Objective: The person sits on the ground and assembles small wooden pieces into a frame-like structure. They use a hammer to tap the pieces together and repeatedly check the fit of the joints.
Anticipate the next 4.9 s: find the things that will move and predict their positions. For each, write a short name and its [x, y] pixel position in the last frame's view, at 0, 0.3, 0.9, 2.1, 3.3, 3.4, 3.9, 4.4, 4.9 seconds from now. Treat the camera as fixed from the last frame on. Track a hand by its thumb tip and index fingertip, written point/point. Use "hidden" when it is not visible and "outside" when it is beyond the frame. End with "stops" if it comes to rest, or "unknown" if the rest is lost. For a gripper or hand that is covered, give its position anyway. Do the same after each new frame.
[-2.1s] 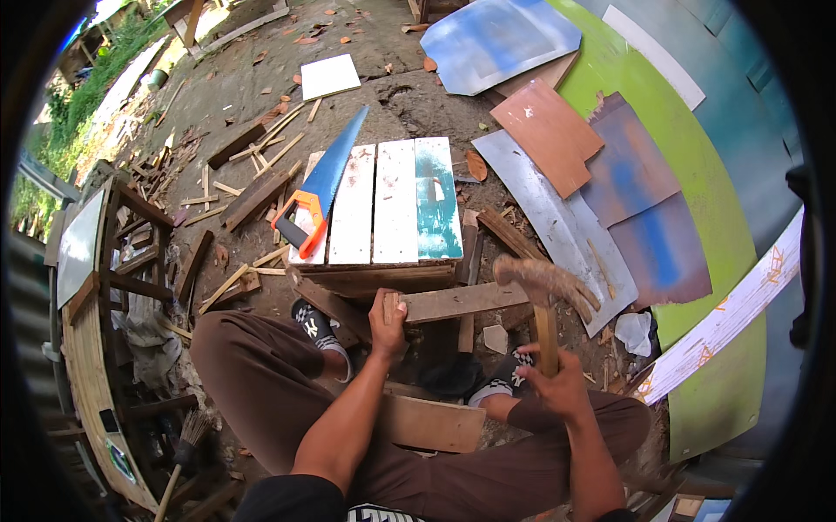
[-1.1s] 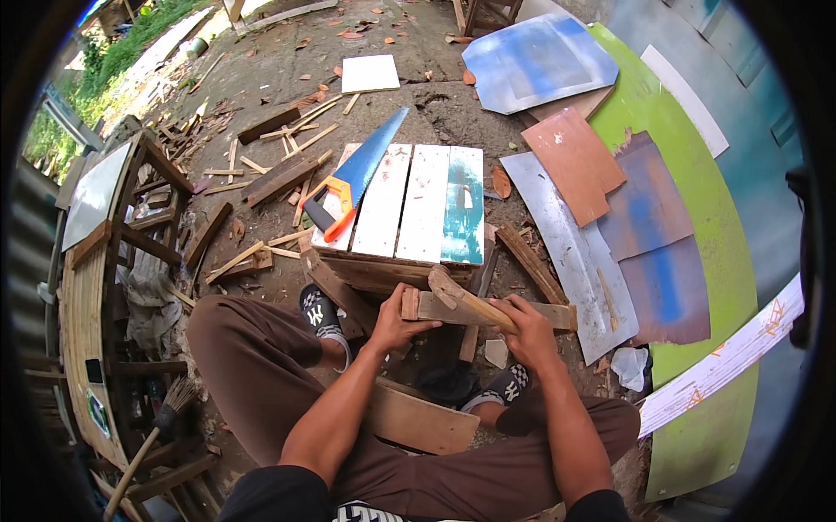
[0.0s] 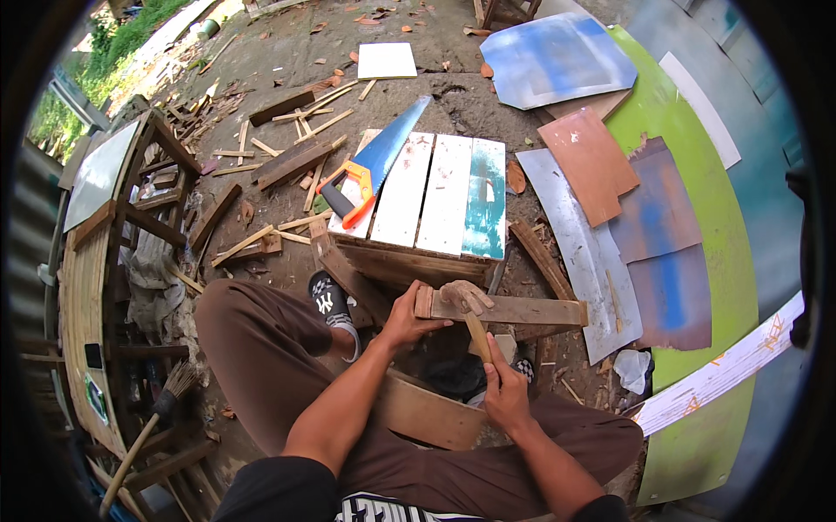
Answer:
claw hammer with wooden handle: [477, 329] [483, 332] [496, 322] [527, 314] [553, 360] stops
L-shaped wooden frame piece: [509, 311] [512, 309] [512, 314] [512, 316] [519, 294] [526, 287] [505, 220] [497, 211] [490, 205]
thick brown wooden beam: [423, 304] [426, 304] [427, 303] [429, 307] [416, 285] [410, 276] [371, 294] [359, 297] [364, 299]
left hand: [449, 321]/[433, 291] [451, 323]/[434, 293] [449, 323]/[436, 293] [452, 326]/[438, 296] [443, 294]/[426, 275] [439, 282]/[423, 265] [348, 178]/[376, 191] [373, 185]/[381, 206] [338, 173]/[376, 193]
right hand: [489, 366]/[491, 333] [488, 374]/[491, 341] [495, 372]/[502, 341] [529, 351]/[543, 323] [565, 322]/[581, 300] [579, 319]/[589, 301] [605, 256]/[606, 233] [592, 233]/[594, 219] [596, 223]/[584, 221]

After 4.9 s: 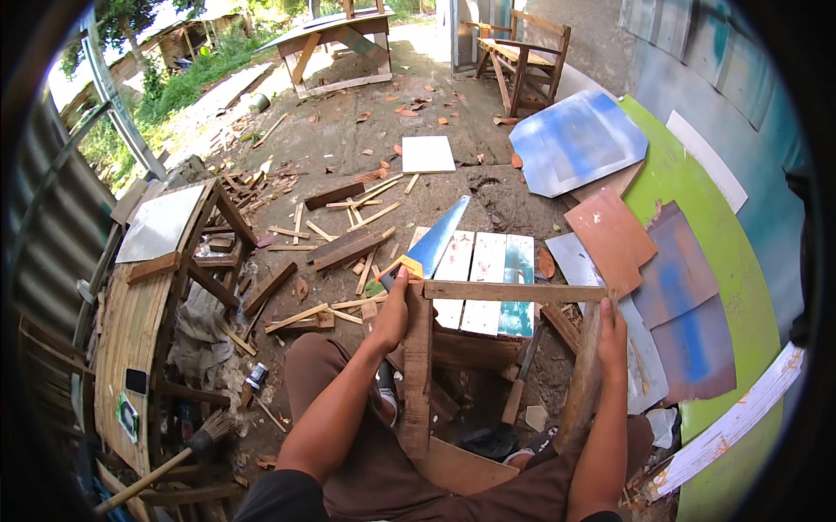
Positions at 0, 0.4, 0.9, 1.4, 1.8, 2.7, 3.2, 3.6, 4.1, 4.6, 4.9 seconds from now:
L-shaped wooden frame piece: [520, 292] [524, 297] [539, 314] [539, 317] [539, 327] [546, 325] [545, 312] [545, 310] [542, 304] [527, 334] [535, 367]
thick brown wooden beam: [418, 368] [426, 359] [439, 368] [429, 362] [421, 359] [425, 355] [424, 343] [425, 352] [432, 342] [462, 358] [497, 381]
left hand: [401, 267]/[430, 283] [412, 273]/[431, 280] [447, 293]/[462, 294] [439, 289]/[471, 295] [399, 321]/[454, 310] [403, 314]/[459, 303] [398, 281]/[439, 296] [400, 280]/[440, 296] [402, 274]/[432, 273] [497, 340]/[481, 266] [526, 374]/[543, 315]
right hand: [607, 298]/[599, 298] [604, 308]/[580, 316] [595, 322]/[570, 321] [597, 327]/[581, 314] [620, 330]/[612, 311] [634, 336]/[629, 318] [631, 327]/[626, 312] [628, 325]/[623, 309] [617, 324]/[611, 313] [552, 362]/[547, 363] [536, 379]/[527, 385]

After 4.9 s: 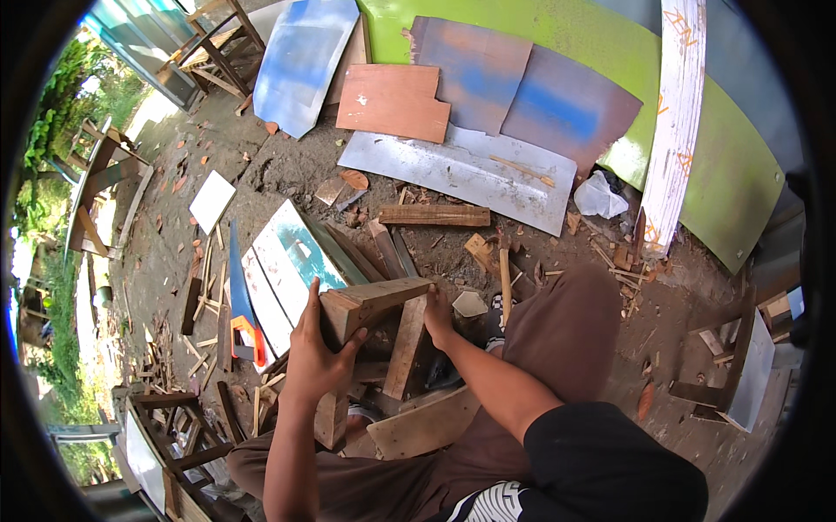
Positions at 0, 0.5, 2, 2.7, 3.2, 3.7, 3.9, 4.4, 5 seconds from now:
L-shaped wooden frame piece: [397, 292] [408, 322] [367, 357] [254, 271] [245, 286] [261, 303] [247, 308] [260, 295] [260, 292]
thick brown wooden beam: [334, 372] [379, 349] [303, 432] [153, 348] [167, 303] [167, 316] [157, 313] [156, 301] [155, 288]
left hand: [358, 337]/[314, 280] [395, 340]/[363, 287] [343, 389]/[306, 340] [179, 312]/[160, 218] [200, 285]/[187, 193] [204, 288]/[179, 204] [149, 326]/[108, 278] [121, 363]/[138, 311] [110, 341]/[119, 305]
right hand: [427, 285]/[433, 290] [416, 308]/[416, 320] [365, 355]/[363, 337] [282, 284]/[294, 274] [217, 251]/[219, 168] [189, 210]/[180, 203] [193, 203]/[182, 205] [188, 208]/[185, 200] [215, 188]/[211, 206]

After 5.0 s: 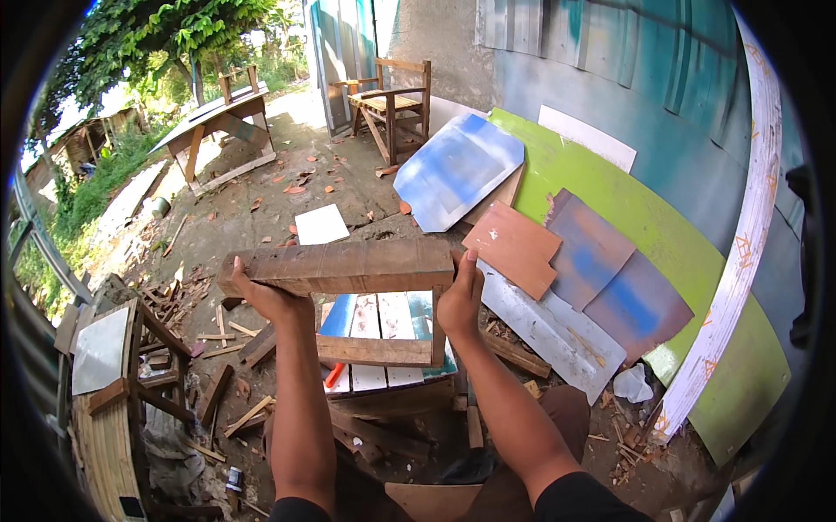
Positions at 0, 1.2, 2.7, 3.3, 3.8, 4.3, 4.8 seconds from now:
claw hammer with wooden handle: hidden hidden [556, 392] [569, 216] [561, 200] [537, 223] [525, 244]
left hand: [236, 260]/[264, 244] [226, 272]/[247, 250] [215, 279]/[222, 259] [229, 275]/[248, 254] [235, 273]/[256, 251] stops
right hand: [469, 249]/[428, 251] [421, 301]/[425, 276] [541, 397]/[545, 401] [605, 282]/[596, 221] [609, 262]/[593, 203] [593, 276]/[575, 216] [582, 285]/[562, 232]

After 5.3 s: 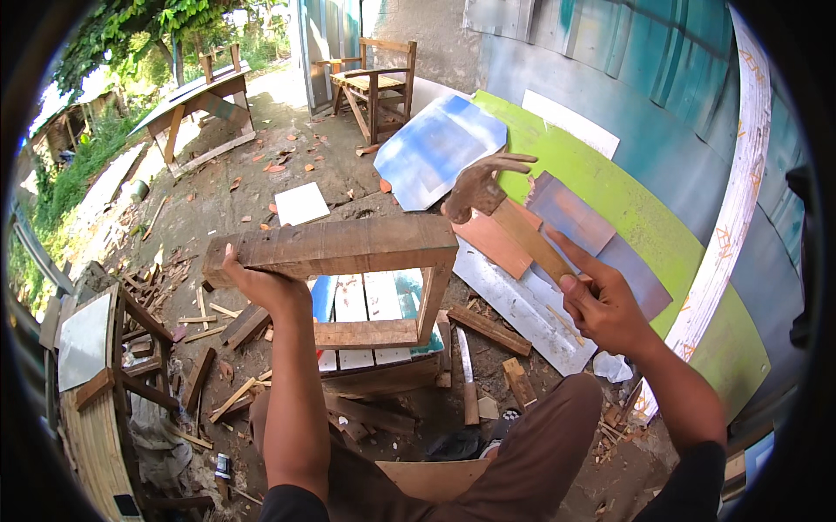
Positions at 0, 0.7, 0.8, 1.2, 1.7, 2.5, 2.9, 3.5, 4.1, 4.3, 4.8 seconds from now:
claw hammer with wooden handle: [520, 231] [542, 309] [537, 310] [508, 327] [486, 387] [448, 418] [459, 395] stops
L-shaped wooden frame piece: [432, 303] [427, 295] [426, 297] [421, 301] [427, 293] [432, 291] [430, 292] [428, 261] [461, 170] [454, 184] [445, 221]
thick brown wooden beam: [333, 248] [325, 244] [322, 242] [317, 251] [323, 244] [327, 246] [325, 250] [287, 234] [345, 209] [357, 224] [357, 286]
left hand: [228, 245]/[248, 224] [220, 246]/[242, 228] [217, 243]/[239, 226] [212, 241]/[236, 223] [209, 249]/[225, 229] [238, 267]/[234, 247] [229, 275]/[227, 252] [179, 280]/[207, 248] [304, 265]/[324, 281] [373, 281]/[359, 270] [376, 302]/[319, 244]
right hand: [559, 281]/[546, 234] [535, 320]/[538, 304] [531, 323]/[534, 305] [500, 340]/[505, 320] [486, 400]/[476, 380] [448, 415]/[452, 406] [418, 314]/[433, 277] [424, 310]/[449, 262] [503, 234]/[503, 149] [497, 242]/[495, 166] [504, 258]/[485, 201]

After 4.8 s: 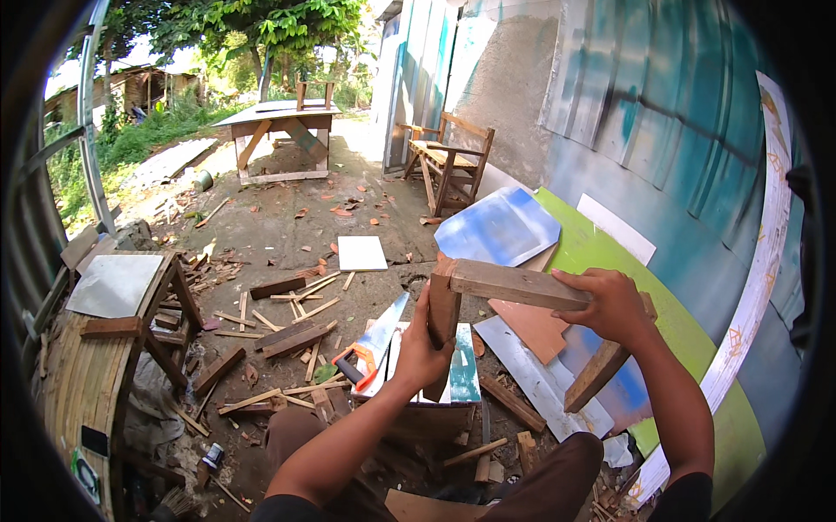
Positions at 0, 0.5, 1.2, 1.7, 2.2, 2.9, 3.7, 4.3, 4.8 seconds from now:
L-shaped wooden frame piece: [525, 287] [506, 313] [499, 312] [505, 316] [509, 320] [574, 297] [542, 306] [544, 295] [512, 343]
thick brown wooden beam: [441, 324] [429, 339] [430, 334] [436, 336] [439, 346] [419, 337] [415, 359] [395, 357] [403, 368]
left hand: [451, 341]/[422, 283] [440, 353]/[413, 305] [413, 290]/[421, 282] [428, 299]/[431, 283] [423, 291]/[435, 297] [389, 272]/[412, 281] [375, 280]/[416, 287] [353, 280]/[391, 285] [375, 280]/[412, 295]
right hand: [561, 320]/[557, 277] [531, 338]/[527, 301] [524, 339]/[516, 302] [540, 343]/[527, 305] [542, 349]/[533, 310] [580, 329]/[586, 291] [530, 313]/[535, 307] [518, 321]/[538, 291] [504, 333]/[510, 335]

